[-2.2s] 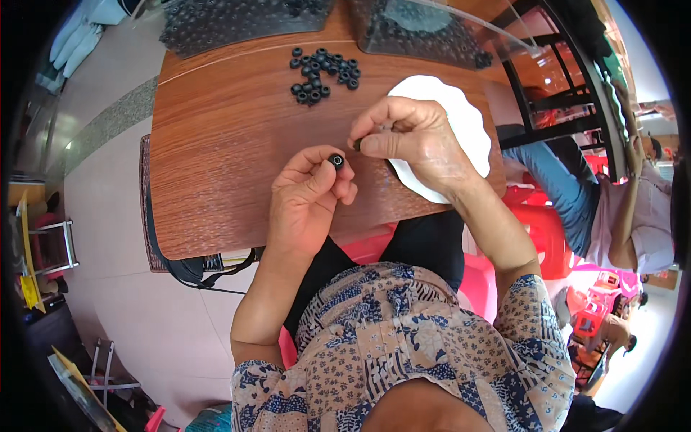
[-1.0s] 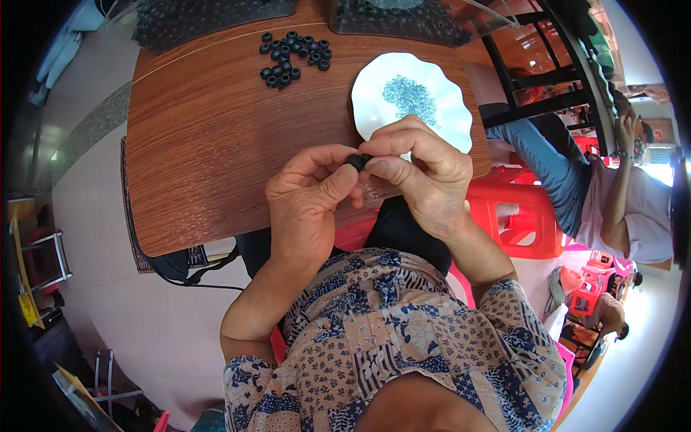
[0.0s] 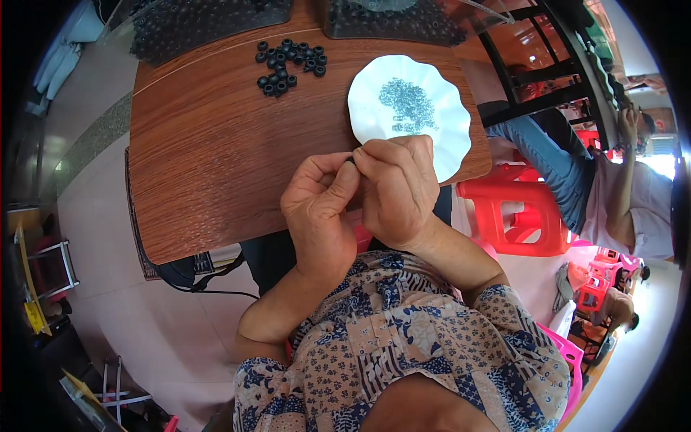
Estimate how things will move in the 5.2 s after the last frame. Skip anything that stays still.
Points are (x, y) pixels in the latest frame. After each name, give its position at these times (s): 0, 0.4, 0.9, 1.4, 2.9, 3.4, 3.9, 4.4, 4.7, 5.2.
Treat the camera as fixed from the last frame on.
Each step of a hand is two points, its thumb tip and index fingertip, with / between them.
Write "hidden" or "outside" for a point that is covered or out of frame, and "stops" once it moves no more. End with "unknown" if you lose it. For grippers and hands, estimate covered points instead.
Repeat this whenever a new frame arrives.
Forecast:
black plastic bead: (350, 160) (341, 155) outside hidden hidden hidden hidden hidden hidden hidden
black plastic bead: (262, 46) (262, 46) (262, 46) (262, 46) (322, 138) (346, 152) (341, 162) (336, 170) (321, 165) (323, 161)
left hand: (344, 161)/(355, 156) (334, 158)/(343, 150) outside (254, 27)/(261, 16) (306, 119)/(329, 118) (329, 143)/(346, 137) (345, 143)/(360, 148) (335, 168)/(344, 163) (320, 162)/(328, 156) (316, 160)/(327, 151)
right hand: (365, 169)/(365, 150) (352, 165)/(354, 150) (379, 176)/(378, 147) (372, 178)/(372, 155) (335, 148)/(328, 116) (353, 163)/(350, 136) (369, 158)/(364, 135) (405, 162)/(407, 146) (419, 124)/(414, 112) (403, 125)/(403, 116)

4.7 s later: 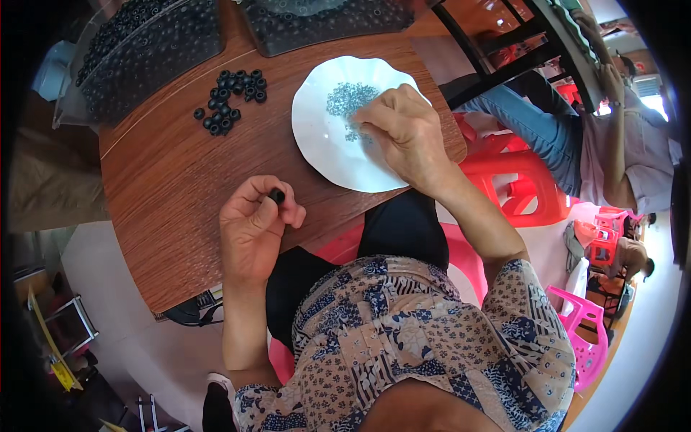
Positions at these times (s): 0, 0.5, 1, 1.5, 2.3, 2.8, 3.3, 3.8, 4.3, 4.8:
black plastic bead: (276, 195) (275, 192) (290, 194) (296, 157) (327, 124) (317, 132) (301, 157) (302, 168) (272, 171) (254, 162)
tiny metal spring: hidden hidden hidden (339, 131) (347, 140) (355, 140) (315, 156) hidden hidden hidden
left hand: (268, 198)/(280, 186) (266, 195)/(279, 181) (283, 195)/(290, 184) (300, 160)/(300, 146) (336, 130)/(326, 121) (323, 138)/(319, 125) (296, 162)/(298, 146) (294, 174)/(297, 157) (269, 173)/(281, 160) (244, 164)/(255, 153)
right hand: (373, 126)/(363, 116) (358, 130)/(356, 121) (366, 133)/(363, 128) (352, 138)/(346, 126) (352, 150)/(354, 132) (364, 147)/(365, 135) (332, 159)/(327, 147) (322, 175)/(311, 161) (300, 202)/(276, 167) (287, 172)/(258, 145)

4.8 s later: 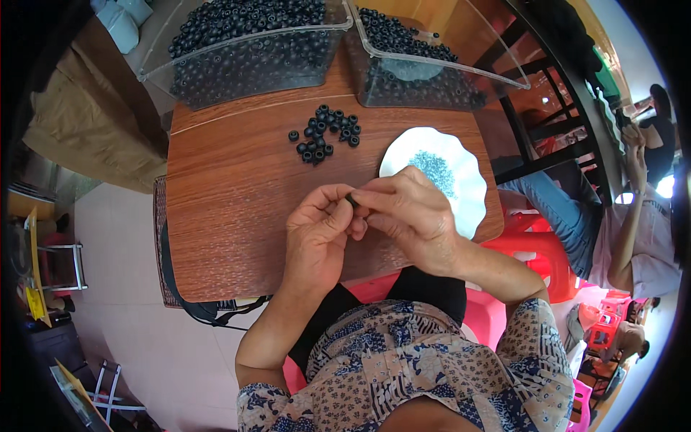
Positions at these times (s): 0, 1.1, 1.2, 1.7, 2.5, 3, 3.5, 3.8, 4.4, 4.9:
black plastic bead: (351, 200) (327, 196) (299, 190) (316, 200) (368, 225) (381, 235) (387, 238) (386, 238) (383, 241) (376, 232)
small black plastic insert: hidden hidden hidden (333, 158) (393, 220) (393, 234) (396, 237) (393, 237) hidden hidden
left hand: (342, 199)/(351, 192) (319, 196)/(327, 190) (296, 191)/(301, 181) (308, 202)/(319, 194) (359, 226)/(368, 217) (374, 237)/(379, 224) (384, 242)/(386, 229) (382, 238)/(387, 228) (377, 239)/(383, 234) (366, 230)/(372, 227)
right hand: (375, 216)/(364, 188) (331, 106)/(317, 102) (329, 107)/(314, 104) (341, 161)/(330, 153) (395, 229)/(390, 211) (395, 244)/(394, 226) (398, 246)/(398, 232) (399, 244)/(400, 230) (395, 247)/(393, 230) (385, 238)/(388, 222)

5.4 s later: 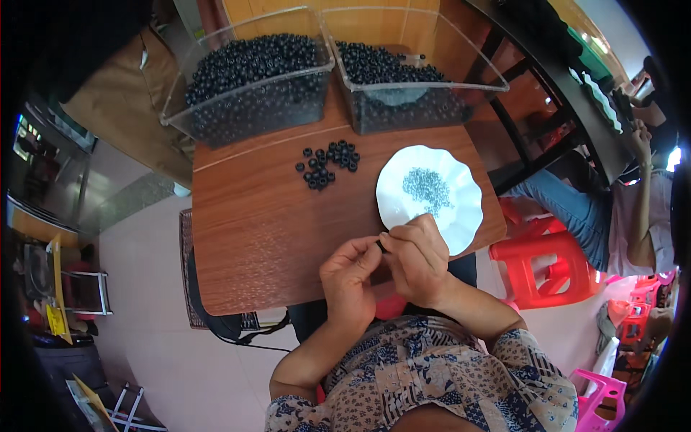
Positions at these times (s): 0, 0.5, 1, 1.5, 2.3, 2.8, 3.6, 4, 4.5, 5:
black plastic bead: (308, 152) (308, 152) (308, 152) (313, 165) (323, 189) (356, 228) (357, 236) stops
left hand: (370, 245)/(379, 240) (334, 142)/(330, 137) (275, 74)/(273, 59) (304, 147)/(305, 142) (320, 188)/(325, 176) (359, 227)/(366, 219) (357, 235)/(364, 228) stops
right hand: (389, 252)/(387, 235) (408, 242)/(415, 213) (426, 241)/(426, 222) (418, 248)/(418, 231) (418, 245)/(417, 234) (452, 216)/(449, 207) (441, 222)/(439, 213) (443, 218)/(439, 209) (418, 200)/(412, 191) (418, 206)/(410, 197)

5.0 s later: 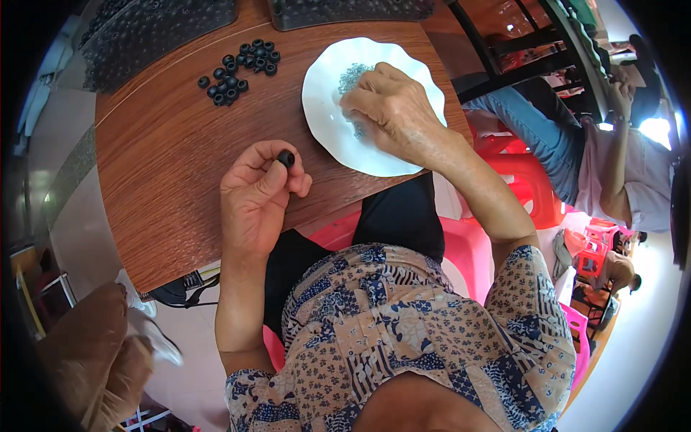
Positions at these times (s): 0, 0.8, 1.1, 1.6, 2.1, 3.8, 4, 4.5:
black plastic bead: (285, 159) (297, 157) (300, 157) (289, 159) hidden (303, 158) (303, 149) (285, 136)
small black plastic insert: hidden hidden hidden hidden hidden hidden outside (359, 132)
left hand: (277, 161)/(287, 151) (288, 161)/(296, 148) (292, 162)/(299, 145) (277, 163)/(293, 153) (275, 143)/(289, 130) (297, 153)/(306, 151) (299, 146)/(308, 142) (273, 136)/(288, 126)
right hand: (362, 114)/(351, 103) (329, 158)/(322, 145) (318, 163)/(312, 152) (315, 175)/(294, 152) (305, 176)/(286, 137) outside outside (360, 154)/(355, 126)

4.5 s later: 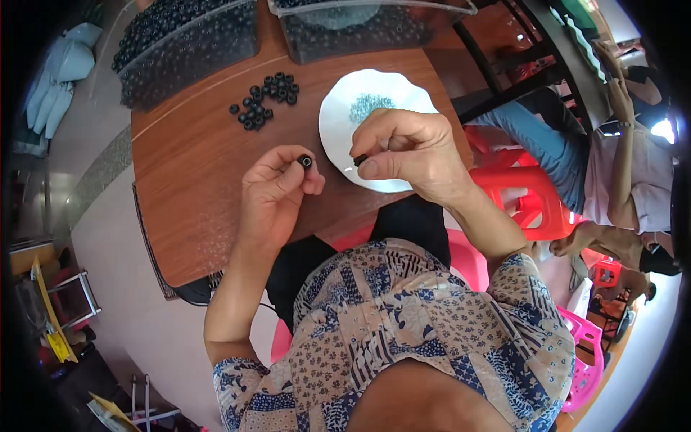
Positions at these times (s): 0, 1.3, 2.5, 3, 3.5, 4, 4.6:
black plastic bead: (304, 162) (357, 189) (356, 180) (354, 182) (346, 177) (223, 82) hidden
small black plastic insert: (361, 160) (365, 190) (361, 178) hidden hidden hidden hidden
left hand: (295, 162)/(306, 154) (353, 195)/(357, 179) (347, 181)/(356, 172) (340, 179)/(355, 173) (337, 178)/(351, 173) (218, 88)/(210, 75) (219, 79)/(216, 71)
right hand: (362, 177)/(357, 156) (374, 194)/(365, 182) (368, 187)/(366, 168) (364, 184)/(363, 170) (355, 185)/(354, 174) (370, 184)/(366, 157) (366, 186)/(360, 170)

